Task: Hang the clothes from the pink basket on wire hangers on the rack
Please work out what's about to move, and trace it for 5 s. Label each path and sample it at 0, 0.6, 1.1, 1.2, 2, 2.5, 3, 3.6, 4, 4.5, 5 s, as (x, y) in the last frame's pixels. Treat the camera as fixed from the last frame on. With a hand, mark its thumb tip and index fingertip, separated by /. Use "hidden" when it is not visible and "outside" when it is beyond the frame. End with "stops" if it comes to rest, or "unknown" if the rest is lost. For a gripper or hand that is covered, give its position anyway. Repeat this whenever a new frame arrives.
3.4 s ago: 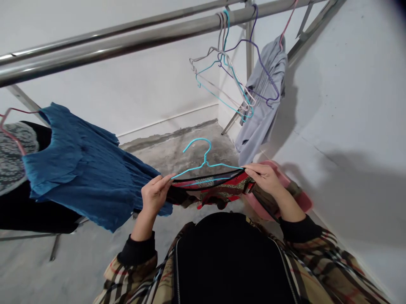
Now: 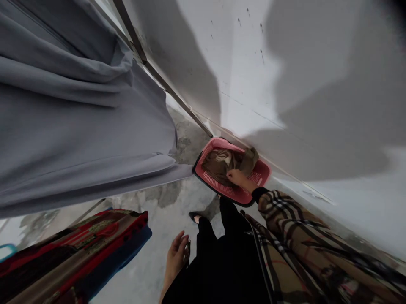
khaki top: (230, 165) (226, 197) (222, 229) (192, 274) hidden hidden hidden hidden outside outside outside
left hand: (189, 237)/(185, 232) (215, 192)/(214, 191) (198, 221)/(200, 218) (176, 283)/(174, 278) unknown
right hand: (227, 177)/(227, 177) (223, 246)/(220, 245) (211, 283)/(206, 277) (208, 235)/(199, 225) outside/(102, 289) outside unknown

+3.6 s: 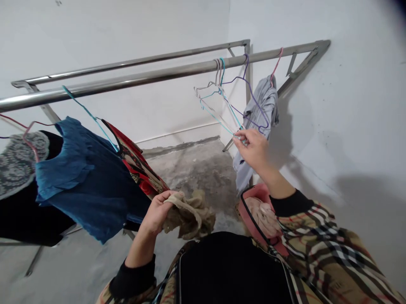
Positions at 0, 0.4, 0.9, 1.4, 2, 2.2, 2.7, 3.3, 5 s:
khaki top: (189, 215) (183, 228) (189, 228) (187, 205) (197, 201) (202, 208) (197, 205) (207, 196) (209, 209)
white wire hanger: (216, 95) (217, 94) (211, 117) (226, 205) (227, 212) (224, 212) (236, 207) (249, 201) (230, 195)
left hand: (182, 198)/(180, 198) (182, 206)/(182, 205) (183, 218)/(185, 220) (179, 182)/(178, 183) (191, 183)/(187, 187) (201, 191)/(197, 193) (215, 213)/(217, 210) (183, 184)/(184, 185) (202, 196)/(202, 192)
right hand: (235, 139)/(234, 136) (237, 119)/(235, 121) (236, 147)/(232, 151) (241, 208)/(234, 209) (238, 209)/(229, 212) (229, 206)/(224, 213) unknown

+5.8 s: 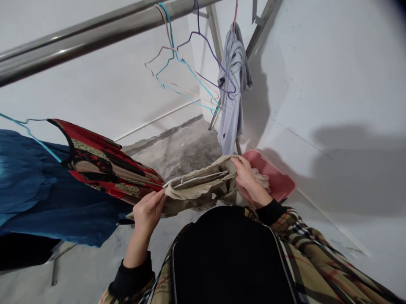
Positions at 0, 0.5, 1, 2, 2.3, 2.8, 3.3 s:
white wire hanger: (193, 180) (187, 174) (194, 176) (207, 165) (199, 172) (206, 177) (176, 160)
left hand: (164, 194)/(166, 190) (164, 188)/(168, 186) (175, 188)/(179, 186) (154, 184)/(155, 180) (175, 183)/(174, 175) (188, 186)/(192, 180) (169, 169)/(163, 160)
right hand: (230, 157)/(223, 158) (230, 169)/(225, 161) (223, 173)/(220, 173) (234, 169)/(236, 176) (226, 174)/(231, 182) (229, 170)/(227, 176) (229, 173)/(232, 180)

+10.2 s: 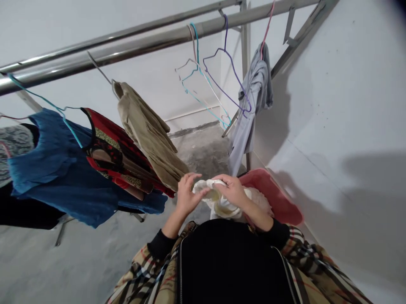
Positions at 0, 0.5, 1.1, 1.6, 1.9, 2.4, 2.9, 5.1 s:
white lace top: (219, 198) (212, 197) (190, 211) (184, 210) (182, 205) (184, 198) (193, 199) (203, 203)
pale pink wire hanger: (200, 83) (200, 83) (200, 83) (195, 104) (192, 116) (223, 195) (215, 207) (203, 189)
left hand: (207, 187)/(202, 176) (196, 185)/(196, 178) (185, 191)/(182, 195) (176, 190)/(176, 193) (171, 186)/(173, 187) (173, 177)/(174, 178) (196, 190)/(196, 189) (176, 197)/(180, 191)
right hand: (216, 183)/(211, 181) (214, 189)/(209, 187) (222, 122)/(222, 112) unknown

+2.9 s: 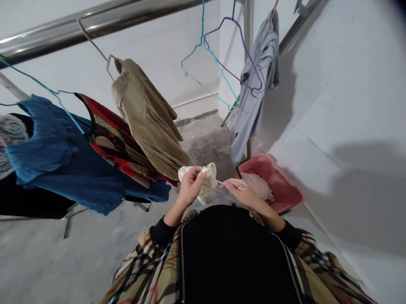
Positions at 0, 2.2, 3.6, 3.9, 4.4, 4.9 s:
white lace top: (203, 182) (213, 185) (217, 181) (220, 182) (222, 179) (224, 181)
pale pink wire hanger: (223, 189) (210, 174) (218, 162) (216, 167) (214, 161) (222, 163)
left hand: (205, 173)/(205, 172) (186, 181)/(188, 175) (170, 167)/(169, 166) (185, 173)/(186, 170) (177, 170)/(175, 162) (161, 164)/(162, 162)

